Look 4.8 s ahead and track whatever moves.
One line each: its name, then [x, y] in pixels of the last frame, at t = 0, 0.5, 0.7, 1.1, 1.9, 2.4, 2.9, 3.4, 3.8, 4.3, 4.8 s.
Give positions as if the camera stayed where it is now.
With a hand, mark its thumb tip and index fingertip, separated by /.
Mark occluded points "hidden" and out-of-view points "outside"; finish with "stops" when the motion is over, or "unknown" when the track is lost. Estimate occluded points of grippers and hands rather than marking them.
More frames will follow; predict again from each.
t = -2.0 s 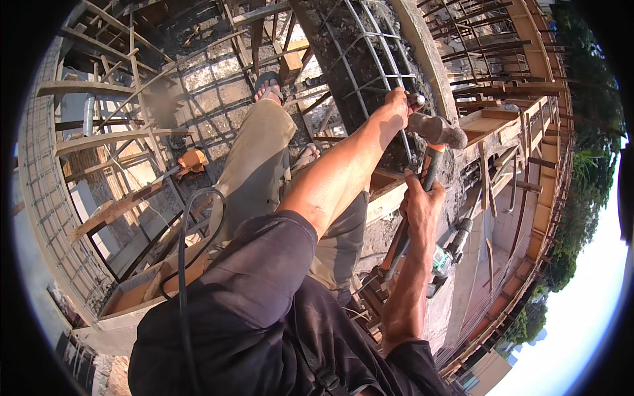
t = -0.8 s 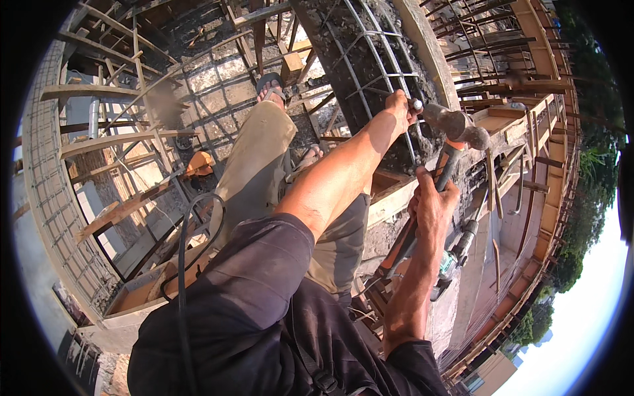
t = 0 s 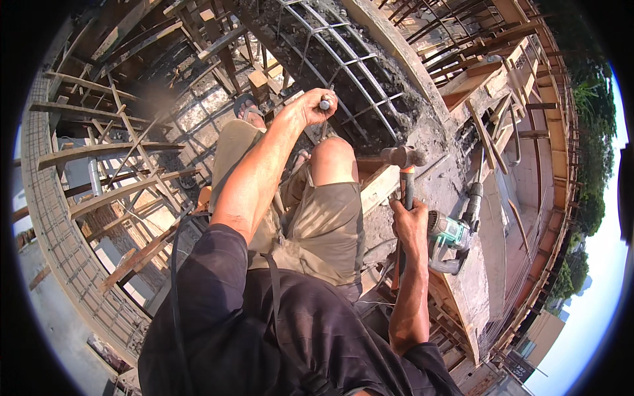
hammer with orange and black handle: [407, 183] [398, 233] [386, 234] [378, 244] [377, 249] [377, 248] [379, 246] [380, 245] [377, 237] [385, 244] [420, 227]
steel chisel: [326, 101] [340, 115] [331, 110] [332, 98] [318, 125] [309, 134] [300, 141] [279, 146] [281, 128] [300, 122] [322, 122]
left hand: [334, 91]/[328, 93] [346, 110]/[344, 111] [338, 107]/[337, 110] [341, 97]/[336, 98] [314, 147]/[303, 149] [297, 158]/[288, 158] [289, 165]/[281, 172] [285, 157]/[283, 169] [299, 157]/[292, 165] [302, 137]/[303, 151] [327, 122]/[330, 128]
right hand: [394, 202]/[396, 213] [383, 247]/[383, 255] [374, 248]/[374, 256] [366, 256]/[365, 263] [361, 251]/[362, 260] [361, 247]/[366, 255] [364, 246]/[361, 251] [366, 245]/[364, 251] [369, 245]/[368, 251] [371, 246]/[369, 254] [403, 244]/[406, 245]

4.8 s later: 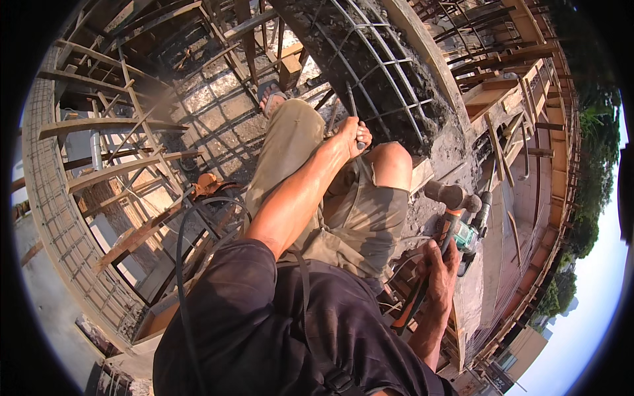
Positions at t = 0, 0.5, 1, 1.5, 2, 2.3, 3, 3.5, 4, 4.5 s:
hammer with orange and black handle: [449, 226] [465, 168] [404, 128] [460, 125] [458, 122] [453, 122] [457, 118] [450, 115] [425, 107] [419, 117]
steel chisel: [355, 117] [372, 102] [376, 89] [380, 95] [375, 93] [377, 96] [378, 95] [375, 86] [377, 85] [371, 86]
left hand: [359, 118]/[363, 124] [375, 91]/[375, 96] [379, 78]/[388, 83] [377, 84]/[382, 86] [378, 85]/[385, 89] [380, 86]/[385, 89] [379, 84]/[385, 87] [375, 77]/[380, 78] stops
right hand: [433, 240]/[434, 242] [445, 186]/[444, 192] [396, 137]/[399, 151] [440, 136]/[438, 143] [436, 135]/[436, 144] [431, 136]/[431, 146] [432, 132]/[434, 142] [421, 126]/[422, 135] [406, 121]/[413, 132] [411, 128]/[419, 136]

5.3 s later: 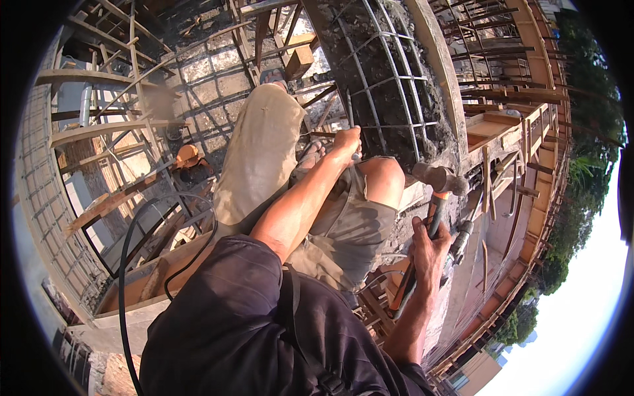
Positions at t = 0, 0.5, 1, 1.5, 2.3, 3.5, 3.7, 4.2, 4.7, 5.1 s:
hammer with orange and black handle: [436, 210] [408, 234] [378, 223] [376, 221] [374, 220] [374, 218] [373, 218] [374, 219] [354, 220] [351, 182]
steel chisel: [352, 124] [331, 105] [329, 121] [332, 133] [335, 154] [336, 141] [337, 140] [340, 134] [337, 130] [346, 128]
left hand: [357, 124]/[359, 137] [342, 126]/[335, 135] [326, 149]/[319, 147] [325, 159]/[317, 155] [321, 171]/[318, 166] [332, 155]/[321, 154] [332, 156]/[323, 157] [335, 147]/[326, 156] [338, 134]/[335, 138] [349, 131]/[344, 138]
right hand: [416, 220]/[421, 230] [390, 246]/[391, 255] [365, 235]/[366, 241] [363, 232]/[364, 237] [363, 233]/[364, 237] [362, 232]/[364, 229] [362, 233]/[364, 230] [363, 233]/[365, 234] [352, 234]/[365, 231] [352, 197]/[369, 195]

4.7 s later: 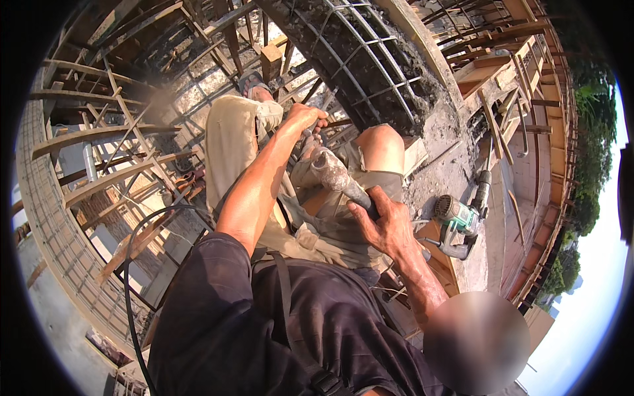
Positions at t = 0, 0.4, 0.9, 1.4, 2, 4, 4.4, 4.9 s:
hammer with orange and black handle: [354, 191] [340, 153] [329, 166] [357, 173] [356, 201] [355, 198] [379, 208] [426, 174]
steel chisel: [323, 111] [330, 106] [328, 105] [326, 112] [316, 95] [337, 117] [359, 113] [400, 104]
left hand: [325, 115]/[324, 120] [334, 108]/[332, 116] [337, 106]/[333, 111] [320, 124]/[318, 132] [318, 119]/[311, 113] [324, 136]/[325, 137] [357, 113]/[362, 118] [406, 98]/[406, 103]
right hand: [355, 205]/[368, 200] [345, 168]/[362, 162] [339, 178]/[357, 168] [359, 189]/[375, 189] [356, 217]/[367, 217] [354, 212]/[363, 215] [371, 221]/[375, 226] [415, 190]/[416, 193]

